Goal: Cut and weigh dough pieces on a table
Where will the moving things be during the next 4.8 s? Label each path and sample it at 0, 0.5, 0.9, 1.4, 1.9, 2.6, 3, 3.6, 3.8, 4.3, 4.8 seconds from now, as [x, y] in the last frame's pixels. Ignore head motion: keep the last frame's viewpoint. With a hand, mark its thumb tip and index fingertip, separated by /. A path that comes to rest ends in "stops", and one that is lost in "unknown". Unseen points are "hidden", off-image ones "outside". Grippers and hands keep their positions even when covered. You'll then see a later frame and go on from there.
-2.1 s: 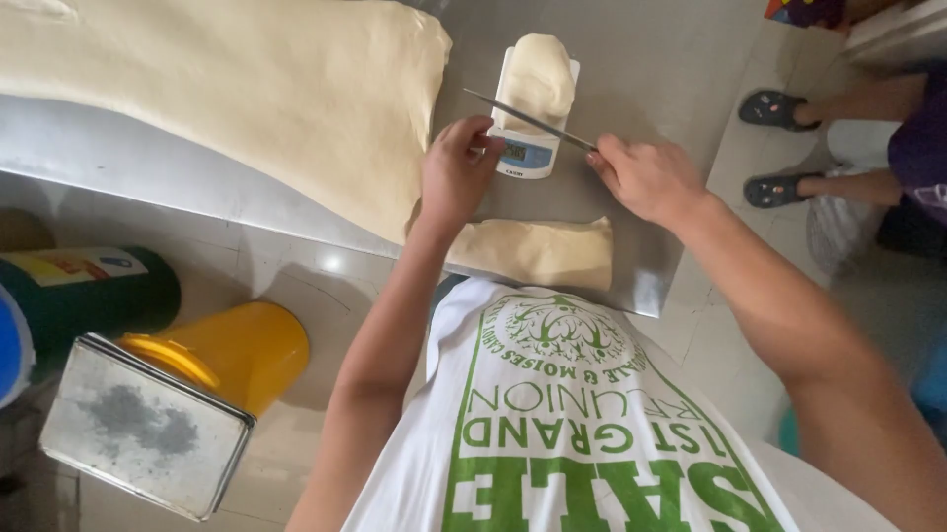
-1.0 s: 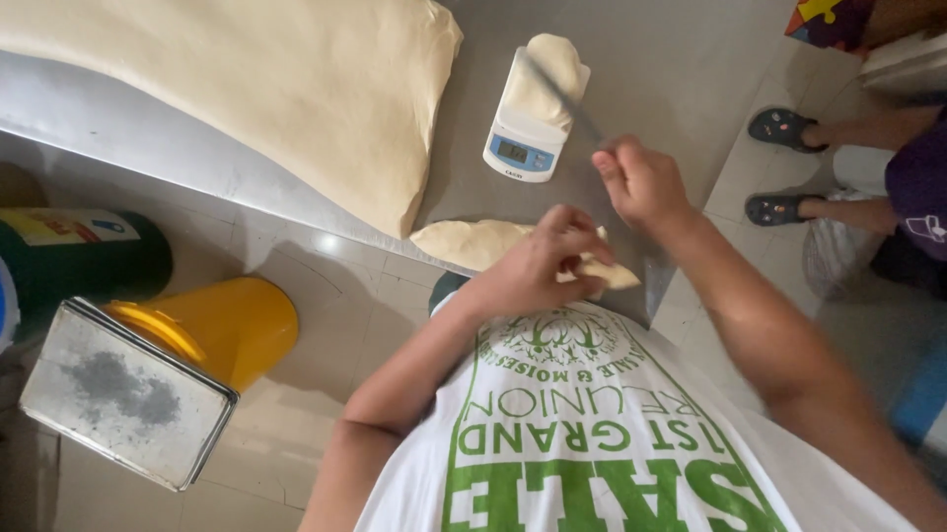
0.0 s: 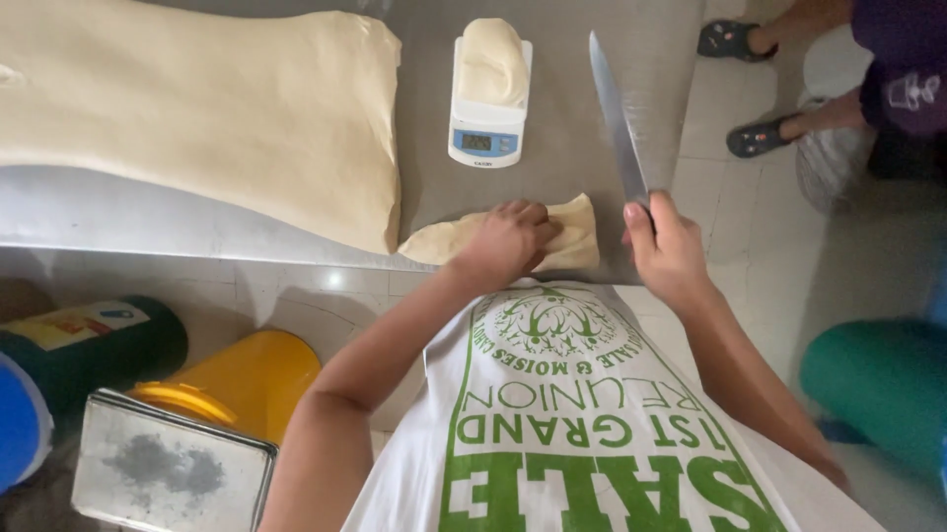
kitchen knife: [623, 145] [606, 169] [591, 182] [600, 173] [600, 177] [603, 193] [639, 173] [681, 158] [683, 155] [608, 181] [595, 183]
small dough scrap: [560, 188] [590, 147] [585, 152] [594, 146] stops
left hand: [542, 253]/[551, 235] [578, 173]/[577, 146] [568, 173]/[574, 163] [562, 151]/[565, 128] [572, 166]/[568, 149] [569, 161]/[570, 148] [439, 66]/outside [454, 54]/[479, 22] [468, 61]/[485, 26] [583, 177]/[580, 156] [572, 171]/[578, 165]
right hand: [632, 205]/[630, 224] [617, 218]/[623, 238] [607, 223]/[617, 238] [618, 223]/[628, 241] [612, 229]/[618, 245] [625, 226]/[635, 247] [644, 214]/[651, 237] [669, 210]/[672, 231] [669, 209]/[669, 228] [621, 231]/[634, 253] [609, 233]/[621, 245]

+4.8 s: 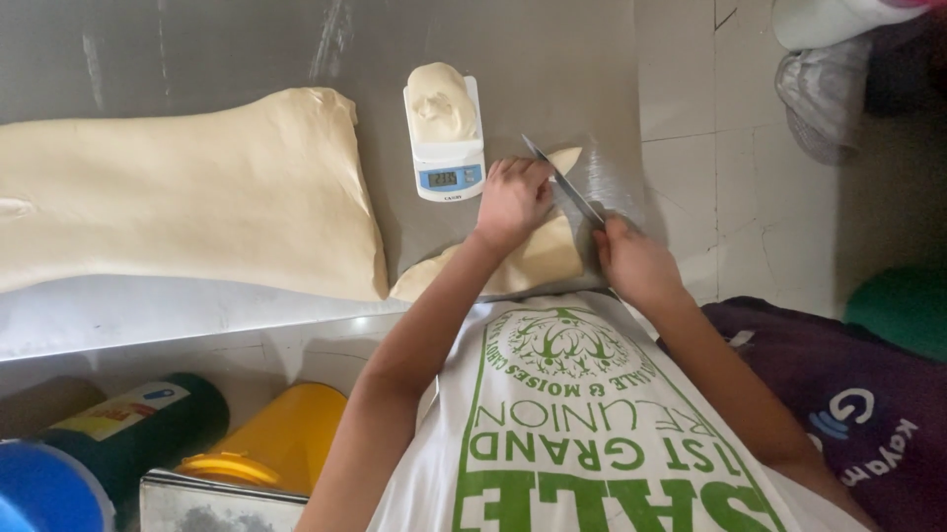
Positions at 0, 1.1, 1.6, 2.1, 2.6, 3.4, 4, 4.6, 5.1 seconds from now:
left hand: [546, 185]/[550, 177] [479, 144]/[458, 78] [480, 141]/[467, 74] [474, 139]/[473, 79] [471, 127]/[474, 81] [469, 124]/[471, 83] [467, 129]/[466, 88] [448, 168]/[434, 79] [367, 100]/[369, 74]

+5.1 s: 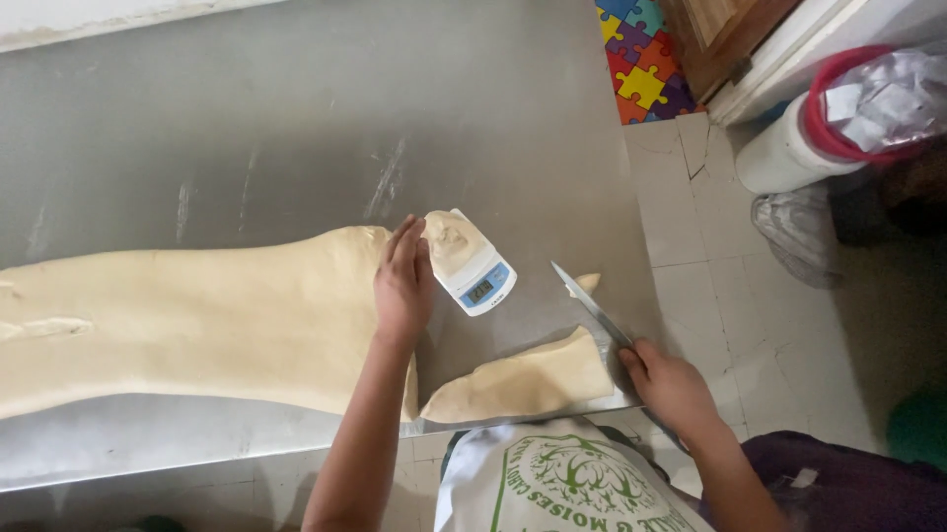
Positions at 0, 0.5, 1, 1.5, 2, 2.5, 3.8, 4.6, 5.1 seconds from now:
kitchen knife: [601, 316] [633, 285] [645, 273] [661, 297] [659, 280] [567, 389] [724, 373] [676, 302] [696, 282]
rounded dough portion: [450, 239] [449, 218] [453, 54] outside outside hidden hidden hidden hidden
folded dough portion: hidden hidden hidden hidden hidden hidden [624, 406] [477, 232] [470, 235]
left hand: [419, 245]/[421, 225] [461, 239]/[457, 218] [396, 65]/[414, 59] [575, 18]/outside [530, 280]/[546, 266] [532, 367]/[517, 341] [619, 432]/[611, 402] [485, 256]/[481, 203] [588, 298]/[600, 270]
right hand: [627, 355]/[638, 371] [636, 328]/[642, 354] [641, 308]/[629, 325] [635, 324]/[624, 332] [647, 308]/[629, 345] [575, 434]/[585, 453] [716, 401]/[707, 424] [667, 339]/[669, 360] [689, 323]/[696, 346]

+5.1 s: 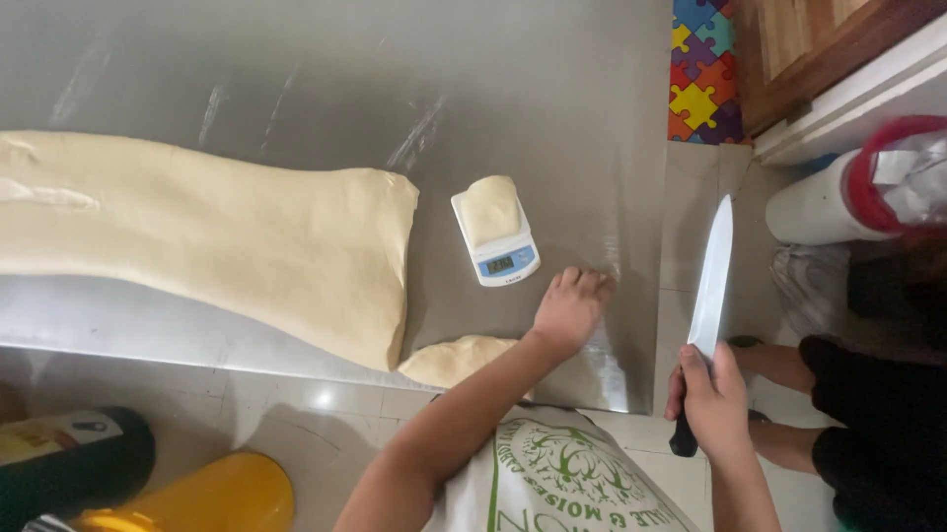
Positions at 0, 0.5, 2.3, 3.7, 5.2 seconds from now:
kitchen knife: [706, 310] [710, 334] [687, 337] [482, 343] [516, 362]
small dough scrap: [599, 284] [583, 285] [563, 295] stops
tapered dough strip: [459, 361] [459, 361] hidden [472, 338] [430, 352]
left hand: [591, 301]/[610, 276] [575, 301]/[580, 275] [556, 102]/[556, 72] [476, 346]/[462, 312] [434, 370]/[414, 344]
right hand: [687, 349]/[689, 373] [692, 372]/[688, 386] [647, 365]/[664, 361] [493, 406]/[496, 408] [516, 422]/[516, 439]

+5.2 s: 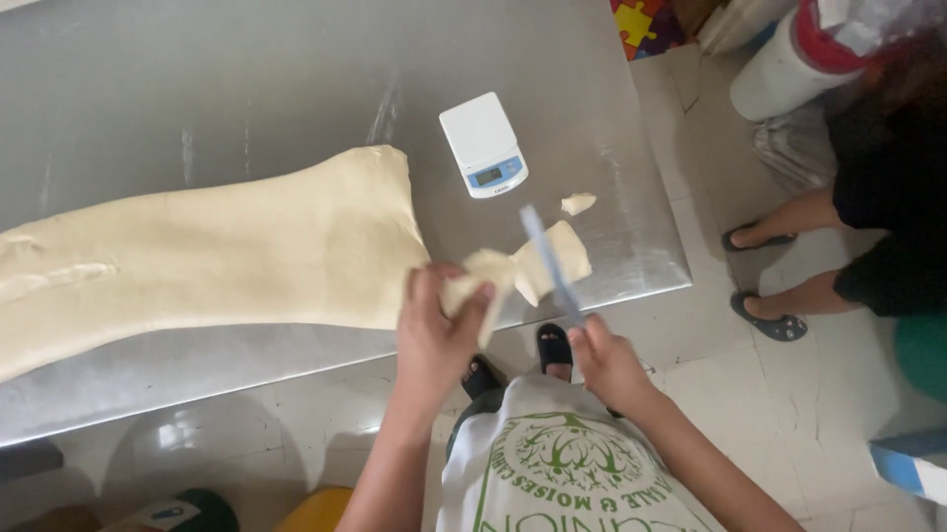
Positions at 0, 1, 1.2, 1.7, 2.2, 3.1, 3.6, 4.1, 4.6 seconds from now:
kitchen knife: [556, 278] [716, 173] [725, 164] [693, 198] [689, 174] [491, 143] [475, 147] [472, 149] [580, 104]
tapered dough strip: [476, 285] [475, 235] stops
square dough portion: [553, 260] [558, 216] [494, 133] [486, 122] stops
thin dough trimming: hidden hidden hidden hidden hidden hidden hidden [458, 136] [537, 242]
left hand: [489, 290]/[461, 273] [564, 220]/[529, 164] [509, 88]/[501, 113] [507, 90]/[471, 95] [586, 229]/[596, 209] [465, 147]/[439, 124] [461, 139]/[446, 119] [473, 153]/[460, 136] [551, 266]/[538, 251]
right hand: [577, 330]/[581, 348] [712, 204]/[710, 227] [715, 192]/[714, 234] [685, 226]/[675, 260] [683, 203]/[678, 228] [507, 169]/[516, 187] [494, 177]/[502, 185] [492, 185]/[501, 190] [582, 151]/[578, 177]

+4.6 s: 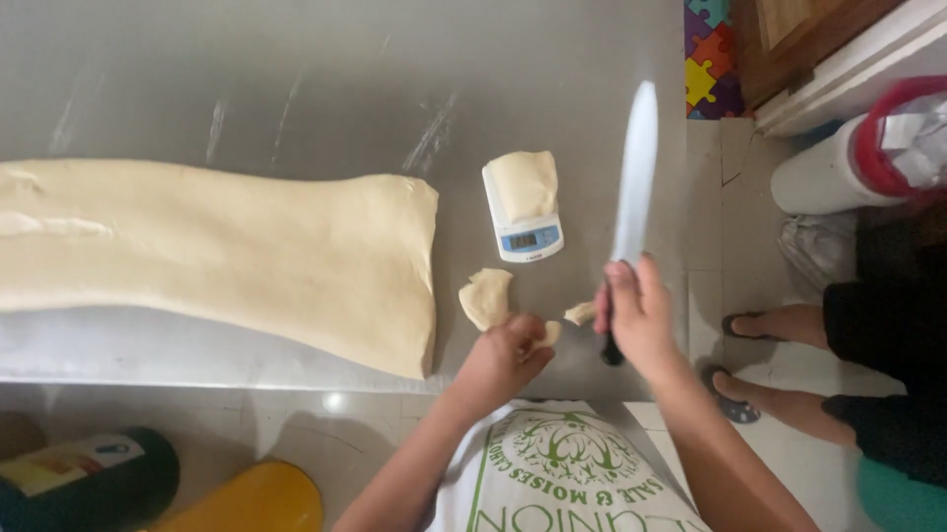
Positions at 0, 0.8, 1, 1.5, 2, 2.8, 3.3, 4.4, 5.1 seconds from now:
kitchen knife: [629, 214] [582, 363] [585, 366] [620, 364] [654, 332] [728, 343] [738, 374] [707, 380] [719, 358]
small dough scrap: [580, 312] [580, 312] [580, 312] [580, 312] [580, 312] [580, 312] [580, 312] [580, 312] [579, 182]
tapered dough strip: [485, 297] [485, 297] [485, 297] [485, 297] [485, 297] [485, 297] [485, 297] [536, 181] hidden
square dough portion: [522, 185] [522, 185] [522, 185] [522, 185] [522, 185] outside [661, 21] hidden hidden
thin dough trimming: [546, 334] [564, 338] [572, 339] [572, 339] [572, 339] [572, 339] [572, 339] [572, 339] [574, 202]
left hand: [553, 356]/[545, 336] [551, 356]/[545, 348] [556, 363]/[556, 357] [499, 204]/[520, 158] [478, 170]/[501, 144] outside [655, 65]/[703, 2] [545, 177]/[539, 159] [577, 190]/[580, 182]
right hand: [618, 263]/[606, 285] [622, 406]/[627, 406] [614, 407]/[624, 405] [644, 411]/[648, 419] [646, 371]/[650, 396] [705, 375]/[682, 394] [716, 399]/[692, 421] [687, 417]/[678, 434] [698, 401]/[690, 418]

